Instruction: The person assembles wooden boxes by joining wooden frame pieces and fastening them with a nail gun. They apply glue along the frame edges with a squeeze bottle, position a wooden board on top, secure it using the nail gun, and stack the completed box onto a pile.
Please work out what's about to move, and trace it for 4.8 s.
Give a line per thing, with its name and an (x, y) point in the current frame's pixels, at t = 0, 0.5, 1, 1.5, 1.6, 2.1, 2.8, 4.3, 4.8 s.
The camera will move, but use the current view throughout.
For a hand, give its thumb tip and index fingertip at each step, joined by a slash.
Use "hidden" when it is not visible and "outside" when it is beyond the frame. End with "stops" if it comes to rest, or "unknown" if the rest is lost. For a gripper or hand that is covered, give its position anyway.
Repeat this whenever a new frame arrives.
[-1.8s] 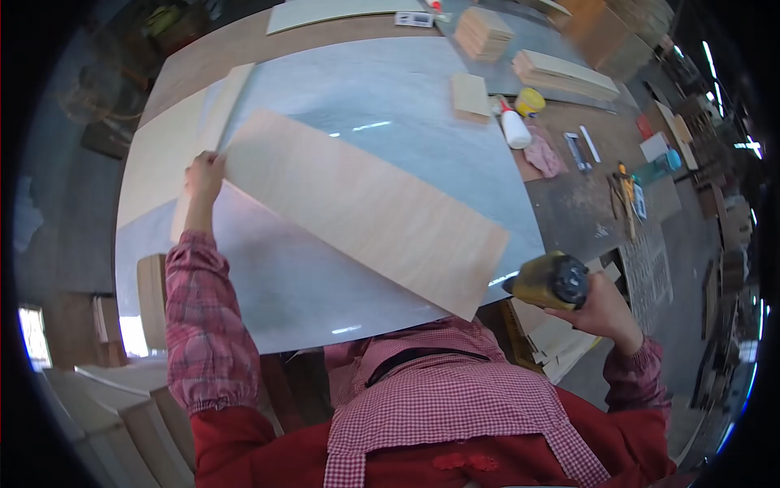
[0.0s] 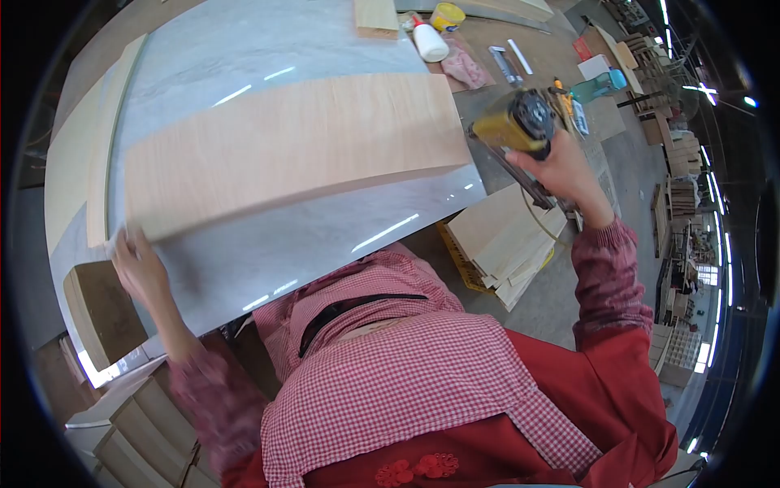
long wooden box with plywood bottom: (292, 146) (320, 151) (323, 157) (295, 167) (291, 171) (279, 179) (234, 214) (234, 257) (233, 253)
yellow and black nail gun: (518, 132) (548, 136) (546, 137) (480, 161) (473, 161) (460, 172) (331, 215) (126, 246) (119, 242)
left hand: (137, 232)/(125, 231) (224, 274)/(223, 253) (228, 265)/(230, 246) (238, 265)/(240, 249) (235, 265)/(238, 249) (237, 262)/(238, 248) (231, 275)/(228, 259) (266, 311)/(248, 286) (262, 307)/(245, 284)
right hand: (514, 160)/(521, 138) (542, 164)/(547, 144) (539, 177)/(545, 150) (480, 202)/(483, 163) (468, 208)/(471, 168) (459, 217)/(466, 182) (331, 267)/(335, 218) (165, 260)/(153, 226) (154, 246)/(144, 212)

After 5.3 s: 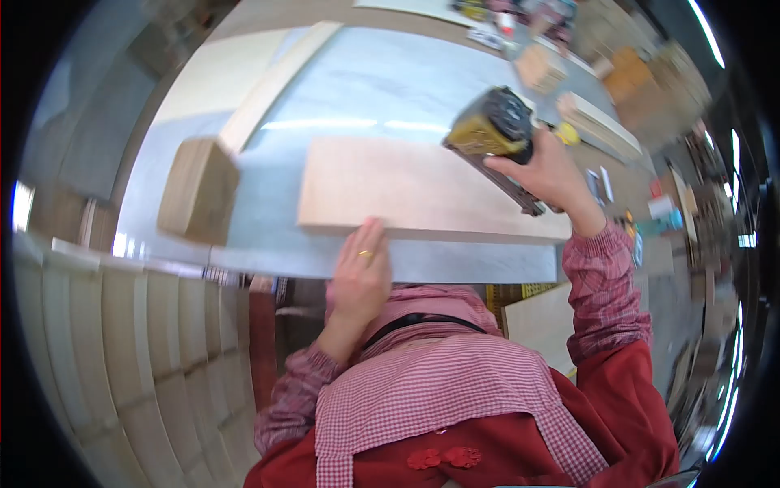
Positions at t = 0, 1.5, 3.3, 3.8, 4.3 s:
long wooden box with plywood bottom: (427, 189) (463, 162) hidden hidden hidden
yellow and black nail gun: (497, 137) (601, 239) stops
left hand: (387, 262)/(389, 241) (339, 164)/(347, 173) unknown
right hand: (486, 161)/(499, 139) (564, 194)/(564, 189) (353, 361)/(303, 316) (415, 179)/(409, 153) (538, 122)/(556, 129)

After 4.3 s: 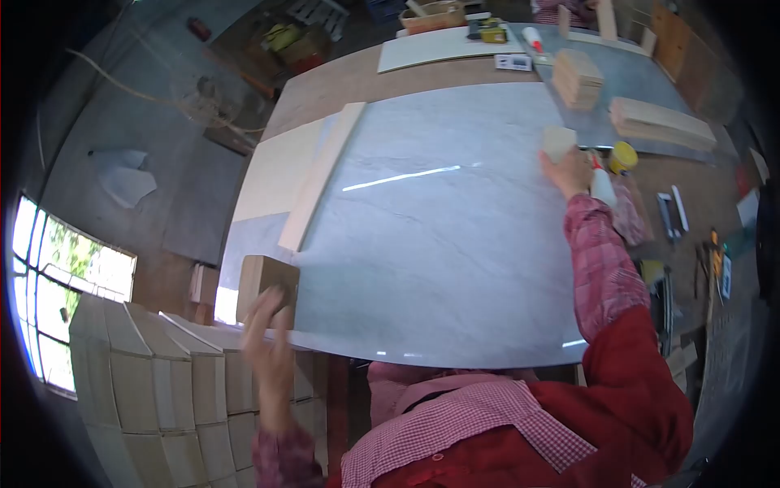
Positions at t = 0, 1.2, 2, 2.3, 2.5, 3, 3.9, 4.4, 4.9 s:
long wooden side plank: (322, 173) (364, 241) (352, 293) (354, 274) (351, 294) (345, 297) (347, 291) stops
small wooden end piece: (559, 143) (549, 207) (510, 301) (525, 282) (495, 289) (479, 292) (482, 294) (490, 300) (504, 308)
left hand: (288, 315)/(282, 298) (268, 294)/(258, 251) (471, 290)/(461, 246) (488, 295)/(492, 237) (462, 326)/(469, 264) (466, 320)/(466, 261) (467, 318)/(468, 258) (462, 317)/(466, 258) (460, 316)/(467, 257)
right hand: (548, 156)/(573, 154) (535, 230)/(546, 194) (504, 332)/(514, 274) (528, 309)/(531, 251) (491, 322)/(488, 268) (483, 320)/(476, 265) (481, 319)/(475, 266) (473, 314)/(471, 265) (467, 263)/(465, 279)

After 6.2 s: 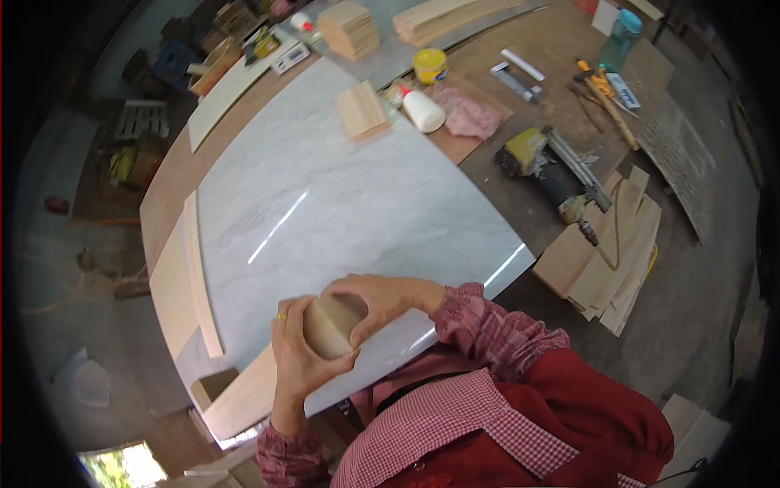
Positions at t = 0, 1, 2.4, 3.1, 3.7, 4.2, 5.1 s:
yellow and black nail gun: (542, 165) (511, 165) (346, 358) (303, 358) (280, 342) (263, 335) (537, 187)
long wooden side plank: (262, 384) (259, 376) (267, 385) (268, 385) (268, 384) (268, 384) (171, 278)
left hand: (352, 352)/(314, 299) (370, 331)/(319, 279) (350, 337)/(316, 323) (350, 338)/(316, 325) (348, 339)/(317, 323) (354, 340)/(317, 318) (84, 288)/(100, 273)
right hand: (356, 347)/(334, 300) (548, 201)/(555, 190) (418, 373)/(381, 311) (376, 359)/(342, 292) (359, 332)/(323, 265) (339, 317)/(311, 249) (555, 195)/(546, 161)

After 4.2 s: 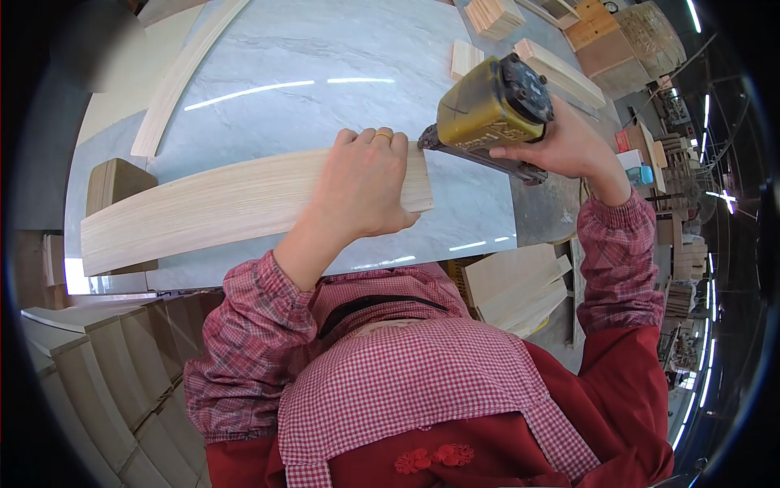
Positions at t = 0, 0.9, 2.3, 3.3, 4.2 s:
yellow and black nail gun: (494, 112) (543, 194) (550, 191) stops
long wooden side plank: (247, 200) outside (350, 174) (319, 194) (360, 154)
small wooden end piece: (467, 59) (467, 59) (427, 122) (504, 208) (423, 178)
right hand: (493, 160)/(498, 101) (541, 210)/(551, 187) (515, 137)/(486, 118) (512, 213)/(510, 211) (453, 185)/(470, 159)

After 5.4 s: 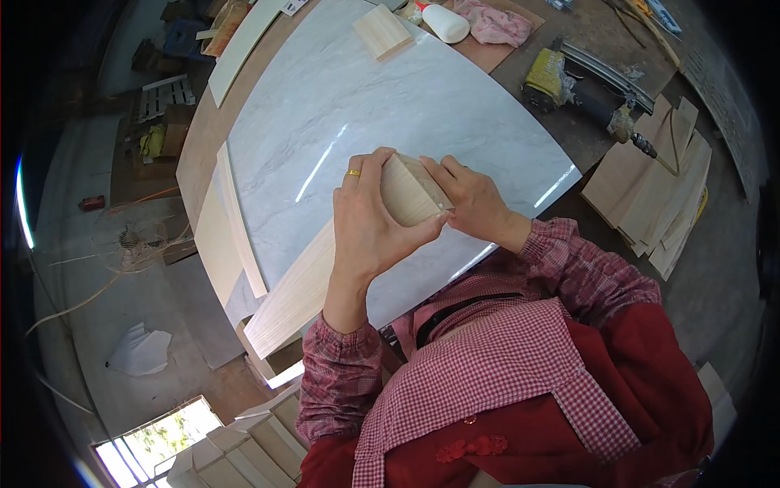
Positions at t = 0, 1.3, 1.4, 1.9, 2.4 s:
right hand: (443, 201)/(425, 159) (425, 192)/(406, 161) (421, 168)/(404, 159) (402, 160)/(414, 178) (438, 130)/(435, 123)

